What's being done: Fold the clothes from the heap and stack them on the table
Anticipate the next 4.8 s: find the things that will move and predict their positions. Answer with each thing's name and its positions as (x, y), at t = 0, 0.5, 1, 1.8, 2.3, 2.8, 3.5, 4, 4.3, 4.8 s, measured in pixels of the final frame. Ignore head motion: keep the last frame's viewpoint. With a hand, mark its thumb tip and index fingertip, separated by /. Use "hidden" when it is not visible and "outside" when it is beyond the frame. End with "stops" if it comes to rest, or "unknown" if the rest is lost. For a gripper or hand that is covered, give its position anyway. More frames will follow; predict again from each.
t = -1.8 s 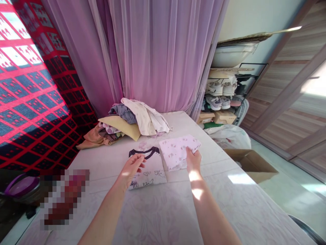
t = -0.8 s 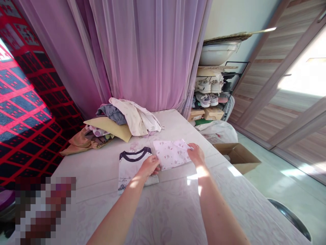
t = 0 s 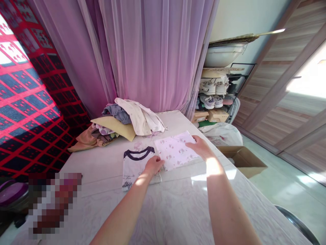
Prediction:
folded pale pink patterned garment: (176, 150) (171, 154) (166, 153) (162, 163) (162, 163) hidden hidden hidden hidden hidden
folded white shirt with dark purple collar: (140, 168) (140, 168) (140, 169) (136, 169) (156, 143) (170, 155) (169, 155) (171, 151) (180, 138) (174, 114)
left hand: (164, 162)/(163, 163) (127, 161)/(127, 157) (128, 166)/(124, 167) (128, 164)/(127, 161) (144, 139)/(142, 133) (161, 155)/(156, 148) (162, 160)/(159, 158) (158, 157)/(156, 153) (136, 156)/(134, 151) (134, 158)/(133, 153)
right hand: (187, 144)/(186, 139) (175, 140)/(169, 135) (160, 152)/(161, 145) (144, 158)/(145, 155) (166, 130)/(167, 124) (180, 148)/(183, 140) (176, 156)/(179, 156) (183, 149)/(180, 143) (187, 133)/(183, 127) (181, 112)/(183, 107)

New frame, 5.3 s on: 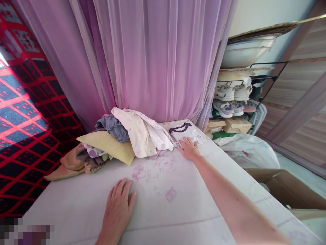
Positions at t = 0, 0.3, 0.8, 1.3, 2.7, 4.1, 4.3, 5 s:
cream long-sleeved top with small pink prints: (141, 135) (141, 135) (141, 135) (141, 135) (141, 135) (135, 139) (130, 165) (138, 202)
left hand: (132, 192)/(130, 182) (131, 192)/(131, 182) (133, 193)/(131, 180) outside/(121, 223) outside/(118, 235) (135, 169)/(136, 170) (131, 205)/(125, 214) (128, 183)/(127, 171)
right hand: (178, 146)/(178, 141) (181, 152)/(184, 143) (169, 199)/(166, 186) (173, 212)/(165, 204) (179, 234)/(172, 217) (175, 193)/(169, 188) stops

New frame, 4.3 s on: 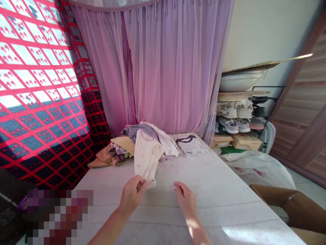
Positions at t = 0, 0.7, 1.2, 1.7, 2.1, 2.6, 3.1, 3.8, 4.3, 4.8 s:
cream long-sleeved top with small pink prints: (147, 157) (149, 188) (166, 191) (166, 187) (164, 200) (165, 200) (164, 200) (166, 185) (162, 185) (162, 185)
left hand: (146, 182)/(142, 188) (143, 172)/(143, 166) (155, 185)/(157, 180) (151, 185)/(159, 177) (145, 214)/(144, 214) (156, 178)/(160, 177) (160, 177)/(154, 182) (163, 148)/(163, 146) (142, 176)/(140, 170) (133, 176)/(133, 176)
right hand: (177, 186)/(173, 184) (177, 185)/(175, 183) (201, 178)/(193, 175) (190, 188)/(188, 178) (199, 190)/(195, 184) (196, 187)/(194, 183) (198, 187)/(196, 183) (201, 184)/(201, 177) (193, 187)/(188, 181) (196, 203)/(190, 195)

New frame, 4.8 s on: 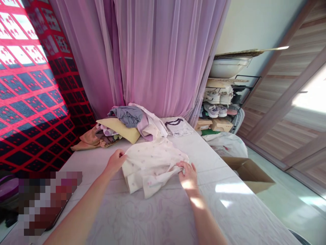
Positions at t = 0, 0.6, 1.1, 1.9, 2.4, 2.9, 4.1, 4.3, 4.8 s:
cream long-sleeved top with small pink prints: (152, 162) (149, 162) (147, 165) (147, 170) (145, 171) stops
left hand: (124, 156)/(124, 157) (132, 176)/(130, 173) (125, 181)/(122, 181) (117, 159)/(113, 156) (116, 154)/(113, 150) (114, 161)/(110, 153) (112, 170)/(114, 162) (114, 175)/(116, 169) (111, 176)/(113, 170)
right hand: (181, 172)/(176, 168) (171, 172)/(170, 174) (174, 171)/(174, 180) (180, 169)/(179, 172) (179, 169)/(178, 170) stops

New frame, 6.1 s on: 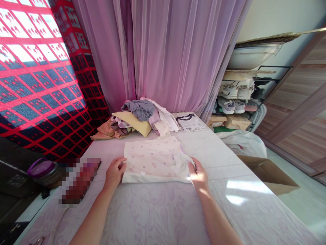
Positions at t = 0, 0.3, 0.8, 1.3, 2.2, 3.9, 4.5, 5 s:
cream long-sleeved top with small pink prints: (155, 161) (156, 161) (154, 164) (154, 162) (153, 157) (157, 154) (154, 153) (154, 157)
left hand: (126, 163)/(127, 161) (124, 160)/(124, 157) (126, 143)/(127, 141) (129, 138)/(129, 138) (134, 156)/(135, 150) (127, 169)/(131, 167) (125, 167)/(125, 165) (125, 168)/(125, 169)
right hand: (189, 162)/(189, 158) (196, 158)/(194, 155) (167, 131)/(168, 127) unknown

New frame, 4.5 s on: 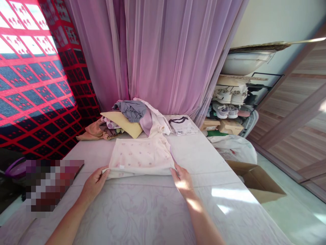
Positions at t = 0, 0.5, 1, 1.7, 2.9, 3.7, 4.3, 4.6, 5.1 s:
left hand: (108, 171)/(110, 169) (108, 172)/(109, 173) (110, 173)/(111, 173) (118, 142)/(118, 142) (120, 164)/(124, 159) (117, 176)/(119, 171) (110, 175)/(110, 176) (111, 166)/(111, 162) (110, 164)/(109, 160)
right hand: (171, 169)/(170, 171) (174, 170)/(173, 167) (162, 151)/(163, 151) (162, 144)/(163, 144) unknown

